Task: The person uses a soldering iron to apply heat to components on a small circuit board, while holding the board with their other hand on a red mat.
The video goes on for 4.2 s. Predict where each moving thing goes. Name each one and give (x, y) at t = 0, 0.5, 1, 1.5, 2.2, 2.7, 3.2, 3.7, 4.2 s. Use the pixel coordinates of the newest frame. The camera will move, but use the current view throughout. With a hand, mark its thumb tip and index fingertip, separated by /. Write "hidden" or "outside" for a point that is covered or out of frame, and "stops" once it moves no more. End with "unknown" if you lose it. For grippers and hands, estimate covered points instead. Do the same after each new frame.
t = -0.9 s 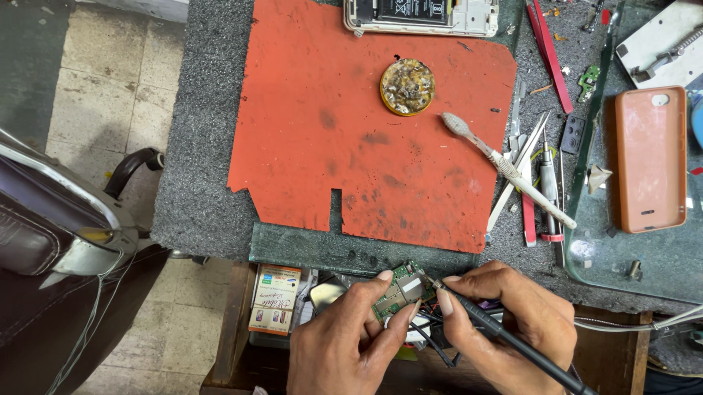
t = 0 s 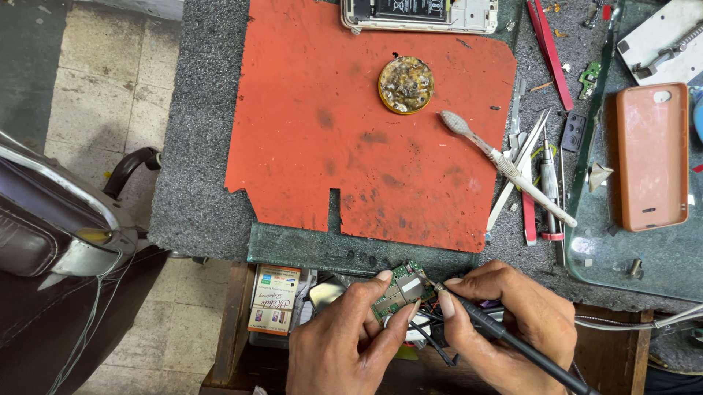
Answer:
small green circuit board: (403, 291) (402, 290) (429, 305) (445, 310) (492, 332) (403, 322) (393, 319) (391, 317) (377, 242)
black soldering iron: (507, 337) (521, 334) (509, 332) (527, 334) (552, 344) (558, 349) (569, 355) (580, 363) (557, 369)
left hand: (405, 316)/(386, 275) (400, 317)/(383, 271) (400, 316)/(409, 307) (424, 317)/(437, 310) unknown
right hand: (445, 295)/(460, 287) (450, 298)/(462, 291) (440, 311)/(458, 284) (464, 312)/(478, 295) (507, 338)/(518, 312) (528, 340)/(530, 316) (541, 345)/(553, 324) (555, 356)/(566, 332) (534, 344)/(525, 312)

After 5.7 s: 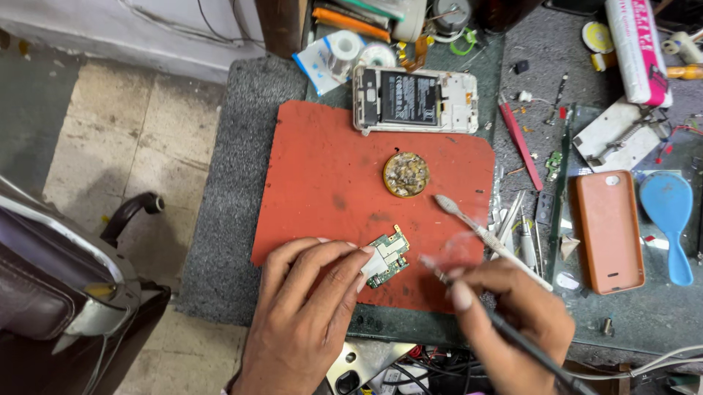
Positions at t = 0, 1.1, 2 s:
small green circuit board: (383, 257) (389, 236) (393, 234)
black soldering iron: (505, 329) (481, 308) (480, 305)
left hand: (361, 283)/(363, 248) (377, 271)/(395, 249) (376, 264)/(399, 249)
right hand: (459, 289)/(462, 281) (437, 298)/(433, 269) (438, 297)/(433, 271)

